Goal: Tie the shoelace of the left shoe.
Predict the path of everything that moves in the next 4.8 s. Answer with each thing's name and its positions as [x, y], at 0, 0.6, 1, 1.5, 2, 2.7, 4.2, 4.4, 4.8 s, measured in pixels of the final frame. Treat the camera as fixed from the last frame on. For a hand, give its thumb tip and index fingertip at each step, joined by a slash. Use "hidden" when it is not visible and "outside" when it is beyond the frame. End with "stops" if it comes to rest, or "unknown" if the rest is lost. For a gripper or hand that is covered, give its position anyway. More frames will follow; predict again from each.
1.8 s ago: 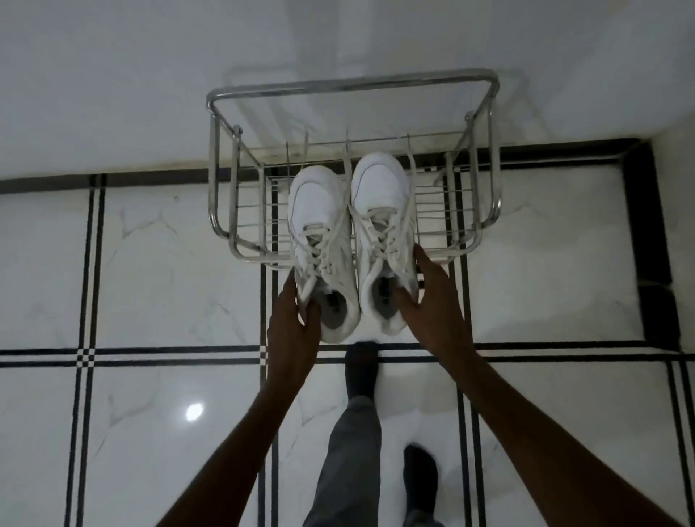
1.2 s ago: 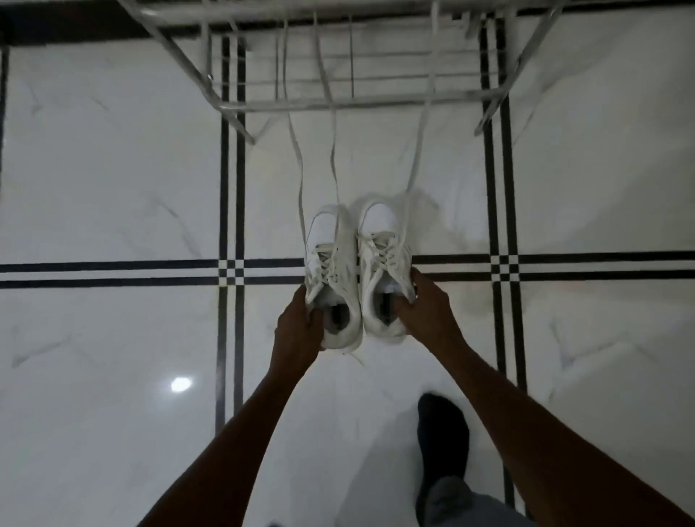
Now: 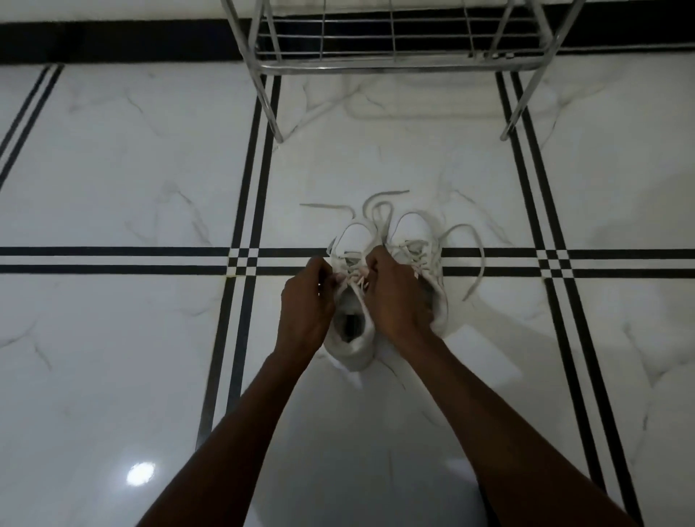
white lace-up sneaker: [351, 293] [342, 306] [339, 315] [342, 311] [341, 309] [342, 309] [340, 315] stops
left hand: [335, 276]/[330, 283] [326, 284]/[322, 289] [314, 230]/[328, 241] [321, 252]/[339, 265] [242, 250]/[253, 269] [304, 300]/[314, 288] [300, 263]/[324, 278] [305, 242]/[319, 260] [316, 258]/[330, 245]
right hand: [374, 275]/[370, 268] [359, 274]/[361, 278] [321, 278]/[314, 290] [349, 262]/[350, 254] [384, 241]/[392, 259] [370, 275]/[355, 273] [370, 235]/[360, 263] [367, 218]/[353, 247] [342, 258]/[337, 238]

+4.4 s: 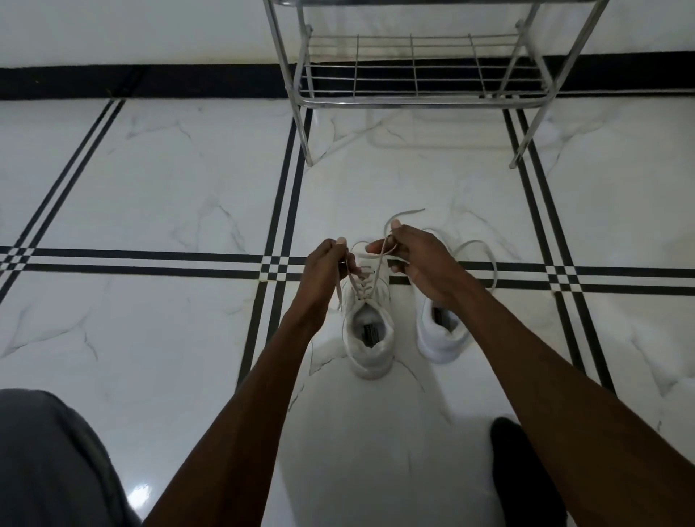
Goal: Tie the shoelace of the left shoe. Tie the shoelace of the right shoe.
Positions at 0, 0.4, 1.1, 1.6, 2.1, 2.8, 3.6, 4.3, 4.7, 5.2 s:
white lace-up sneaker: [367, 309] [367, 310] [366, 310] [367, 310] [367, 307] [366, 307] [324, 298] [323, 292] stops
white lace-up sneaker: [439, 298] [439, 298] [439, 298] [439, 298] [439, 298] [439, 298] [439, 298] [451, 293] [430, 300] [417, 306]
left hand: [340, 243]/[352, 259] [348, 257]/[361, 247] [359, 267]/[348, 248] [347, 269]/[358, 252] [323, 295]/[330, 296] [322, 302]/[326, 301] [304, 273]/[311, 281] [451, 282]/[436, 280] [414, 276]/[407, 279] [395, 280]/[393, 281]
right hand: [394, 224]/[381, 248] [370, 259]/[365, 243] [366, 262]/[362, 258] [365, 270]/[367, 267] [411, 272]/[426, 277] [427, 290]/[430, 289] [332, 307]/[341, 288] [449, 277]/[461, 297] [421, 280]/[429, 286] [429, 286]/[424, 284]

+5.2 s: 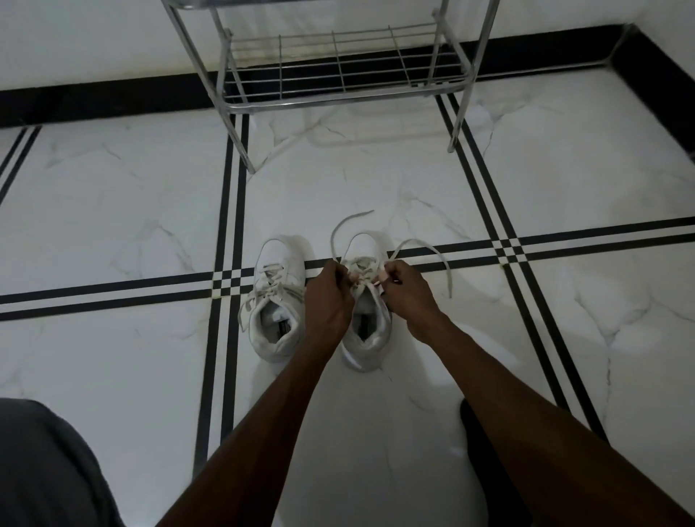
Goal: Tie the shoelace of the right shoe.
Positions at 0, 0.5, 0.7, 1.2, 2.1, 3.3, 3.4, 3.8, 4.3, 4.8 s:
left hand: [346, 276]/[345, 278] [352, 221]/[364, 236] [354, 227]/[365, 250] [358, 242]/[361, 257] [293, 261]/[281, 255] [318, 306]/[335, 300] [329, 288]/[340, 296] [339, 249]/[350, 263] [349, 264]/[354, 253] [366, 266]/[354, 244]
right hand: [381, 277]/[377, 276] [360, 261]/[349, 267] [348, 262]/[364, 276] [371, 261]/[373, 256] [410, 266]/[423, 281] [404, 293]/[396, 297] [401, 280]/[396, 289] [391, 238]/[378, 248] [374, 256]/[384, 247] [363, 249]/[366, 255]

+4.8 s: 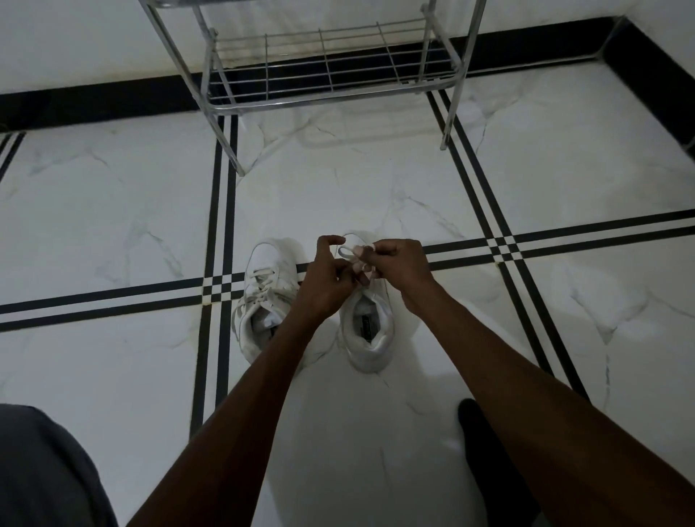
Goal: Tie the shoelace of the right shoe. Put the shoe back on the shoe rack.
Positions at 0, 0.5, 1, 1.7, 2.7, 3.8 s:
white lace-up sneaker: [267, 303] [267, 303] [267, 303] [267, 303] [267, 303] [282, 265]
white lace-up sneaker: [365, 304] [364, 303] [362, 301] [364, 302] [362, 304] [336, 252]
left hand: [358, 268]/[345, 246] [340, 268]/[348, 248] [332, 272]/[340, 273] [330, 301]/[345, 268] [303, 309]/[326, 299] [264, 285]/[268, 269]
right hand: [355, 251]/[358, 257] [365, 270]/[364, 268] [384, 265]/[388, 265] [388, 293]/[375, 275] [396, 286]/[391, 297] [347, 272]/[352, 259]

